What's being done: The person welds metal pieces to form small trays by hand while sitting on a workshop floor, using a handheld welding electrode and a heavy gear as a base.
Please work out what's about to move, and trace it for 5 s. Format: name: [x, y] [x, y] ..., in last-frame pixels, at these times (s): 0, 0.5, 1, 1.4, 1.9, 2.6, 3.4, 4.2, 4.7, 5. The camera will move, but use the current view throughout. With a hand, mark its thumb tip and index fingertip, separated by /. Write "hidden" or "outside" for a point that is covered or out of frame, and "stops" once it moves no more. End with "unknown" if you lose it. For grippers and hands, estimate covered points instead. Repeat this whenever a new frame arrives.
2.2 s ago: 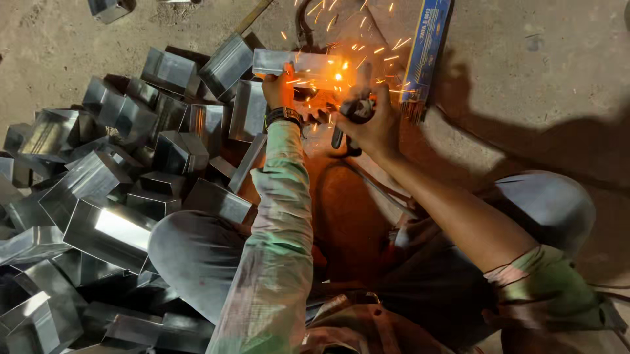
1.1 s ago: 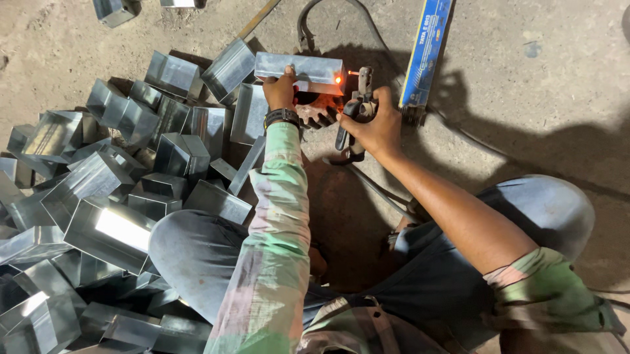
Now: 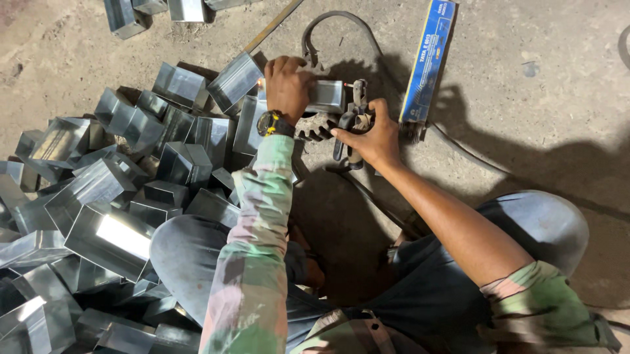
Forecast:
galvanized metal tray: [303, 95] [301, 92] [301, 92] [301, 92] [302, 94] [309, 106] [294, 79] stops
welding electrode holder with cable: [354, 118] [354, 115] [354, 117] [352, 118] [369, 110] [355, 108] [350, 106] [351, 109] [350, 105] [357, 96]
short welding electrode stub: [348, 85] [349, 84] [356, 80] [362, 78] [370, 75] [346, 74] [340, 76] hidden hidden [348, 77]
left hand: [311, 81]/[312, 79] [245, 78]/[242, 74] [224, 86]/[223, 84] [240, 87]/[236, 84] [308, 110]/[297, 65] [309, 94]/[311, 101] [285, 79]/[287, 89] [250, 124]/[242, 126] [257, 124]/[248, 126] [266, 104]/[264, 106]
right hand: [336, 131]/[368, 109] [335, 131]/[368, 104] [335, 134]/[363, 112] [335, 134]/[363, 110] [349, 117]/[377, 101] [337, 121]/[364, 99] [336, 121]/[361, 97] [335, 121]/[349, 98] [334, 118]/[349, 97] [341, 109]/[356, 91]

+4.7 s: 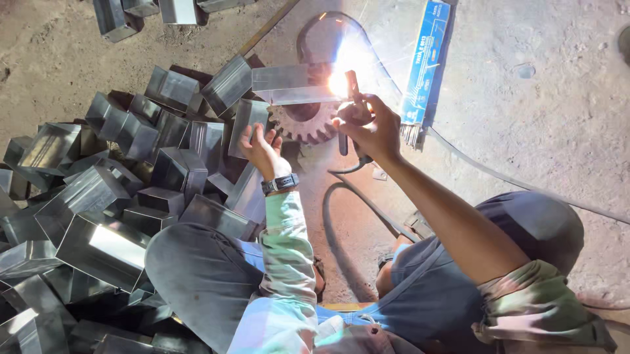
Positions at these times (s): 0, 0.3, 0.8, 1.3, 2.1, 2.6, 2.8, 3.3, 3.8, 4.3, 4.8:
galvanized metal tray: [295, 84] [295, 84] [291, 75] [297, 99] [288, 102] [288, 102] [288, 100] [282, 91] hidden hidden hidden
galvanized metal tray: [246, 189] [246, 189] [246, 189] [246, 189] [246, 189] [246, 189] [246, 189] [246, 189] [246, 189] [246, 189] [236, 126]
welding electrode holder with cable: [353, 109] [361, 100] [361, 101] [355, 113] [350, 118] [368, 101] [393, 97] [405, 96] [393, 91] [383, 89] [375, 92]
short welding electrode stub: hidden [353, 80] [358, 68] [343, 82] hidden hidden hidden hidden hidden hidden hidden
left hand: [257, 127]/[248, 128] [266, 106]/[264, 109] [276, 67]/[275, 65] [294, 81]/[290, 75] [232, 108]/[230, 102] [256, 88]/[249, 81] [287, 90]/[272, 69] [268, 93]/[264, 82] [250, 83]/[227, 70] [266, 149]/[258, 146] [227, 118]/[221, 113]
right hand: [337, 122]/[353, 101] [344, 113]/[361, 95] [346, 113]/[372, 93] [341, 127]/[366, 101] [336, 132]/[349, 102] [358, 100]/[369, 83] [393, 77]/[391, 86] [404, 81]/[413, 84] [388, 82]/[400, 80] [375, 87]/[392, 75] [366, 86]/[385, 73]

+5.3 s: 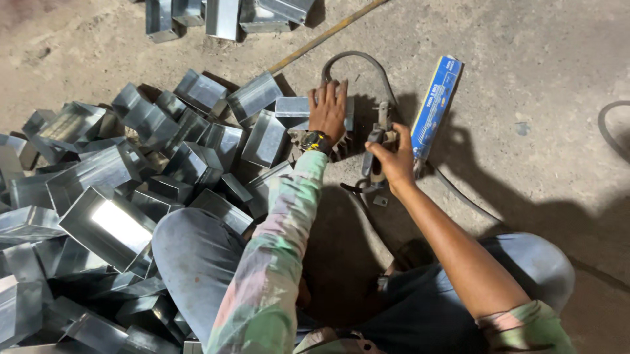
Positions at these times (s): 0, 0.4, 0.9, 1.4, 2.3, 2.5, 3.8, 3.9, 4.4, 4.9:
welding electrode holder with cable: [379, 138] [367, 141] stops
left hand: [335, 112]/[343, 81] [271, 143]/[256, 120] [262, 149]/[250, 135] [262, 147]/[246, 138] [269, 146]/[254, 136] stops
right hand: [367, 145]/[388, 126] [354, 153]/[376, 129] [354, 153]/[375, 128] [358, 153]/[374, 131] [355, 151]/[371, 130] [356, 151]/[371, 130] [357, 153]/[382, 140] [357, 152]/[382, 139] [360, 146]/[382, 133] [360, 150]/[381, 139]

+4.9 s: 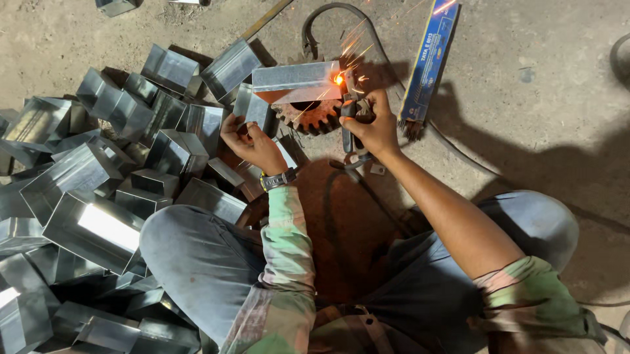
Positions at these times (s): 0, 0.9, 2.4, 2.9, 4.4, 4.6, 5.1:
welding electrode holder with cable: [352, 106] [353, 107] [356, 114] [353, 109] [357, 108] [367, 99] [369, 104]
left hand: [250, 124]/[233, 114] [248, 126]/[232, 116] [248, 127]/[232, 116] [249, 126]/[233, 117] [247, 125]/[234, 117] [263, 105]/[253, 105] [280, 56]/[274, 54]
right hand: [344, 118]/[365, 104] [344, 119]/[365, 104] [349, 106]/[360, 103] [342, 121]/[360, 107] [347, 119]/[362, 104] [358, 108]/[376, 101] [362, 108]/[373, 101]

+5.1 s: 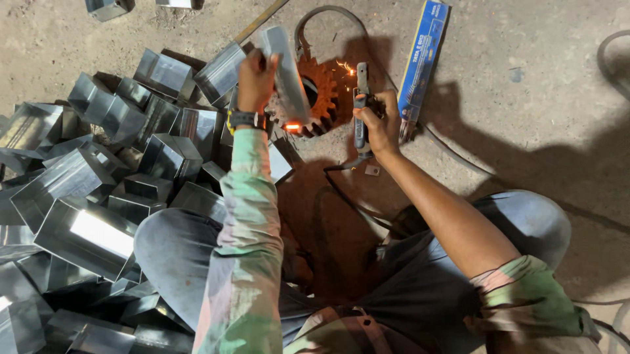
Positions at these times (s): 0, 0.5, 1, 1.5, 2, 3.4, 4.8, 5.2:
galvanized metal tray: [285, 79] [296, 96] [285, 107] stops
welding electrode holder with cable: [364, 104] [359, 109] [369, 110] [457, 111] [453, 103] [446, 86] [403, 109] [395, 117]
short welding electrode stub: [354, 72] [344, 79] [353, 78] [419, 70] [415, 62] [470, 34] hidden hidden
long welding electrode rod: hidden hidden hidden hidden hidden [332, 173] [282, 140] [277, 131]
left hand: [274, 57]/[268, 55] [309, 80]/[307, 70] [280, 115]/[280, 115] [400, 150]/[382, 145] [388, 150]/[379, 146] [331, 137]/[345, 132] [303, 134]/[298, 133] [296, 127]/[290, 121]
right hand: [358, 108]/[368, 101] [350, 117]/[366, 106] [370, 115]/[378, 103] [474, 132]/[466, 93] [468, 122]/[465, 87] [430, 100]/[433, 78] [393, 135]/[399, 112] [383, 154]/[390, 106]

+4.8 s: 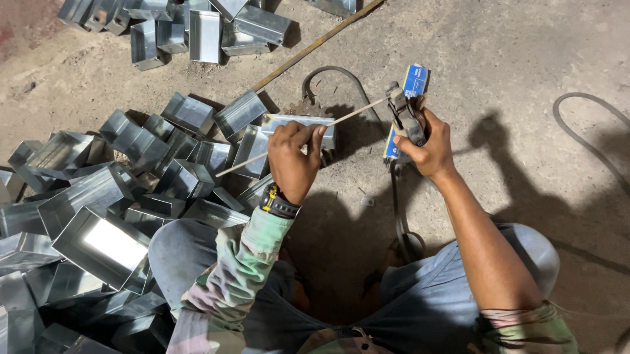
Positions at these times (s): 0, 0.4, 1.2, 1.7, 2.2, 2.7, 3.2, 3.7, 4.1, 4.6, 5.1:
galvanized metal tray: [298, 132] [298, 132] [298, 132] [305, 132] [297, 110] [288, 112] stops
welding electrode holder with cable: [407, 118] [400, 122] [406, 164] [484, 134] [490, 138] [492, 124] [500, 96] [490, 95] [484, 94] [481, 112] [481, 101]
long welding electrode rod: [303, 137] [300, 129] [355, 97] [416, 63] [413, 79] [417, 69] [408, 60] [404, 64] [403, 60] [397, 72] [397, 60]
left hand: [323, 127]/[319, 127] [317, 124]/[312, 120] [291, 90]/[287, 94] [308, 143]/[311, 118] [298, 105]/[292, 105] [286, 105]/[285, 94] [275, 110]/[273, 85] [279, 115]/[277, 90] stops
right hand: [398, 139]/[403, 121] [390, 153]/[396, 114] [385, 176]/[401, 154] [463, 137]/[482, 132] [461, 148]/[488, 138] [471, 128]/[494, 116] [483, 111]/[496, 89] [474, 106]/[484, 87] [468, 103]/[478, 85] [476, 99]/[478, 101] [454, 117]/[483, 89]

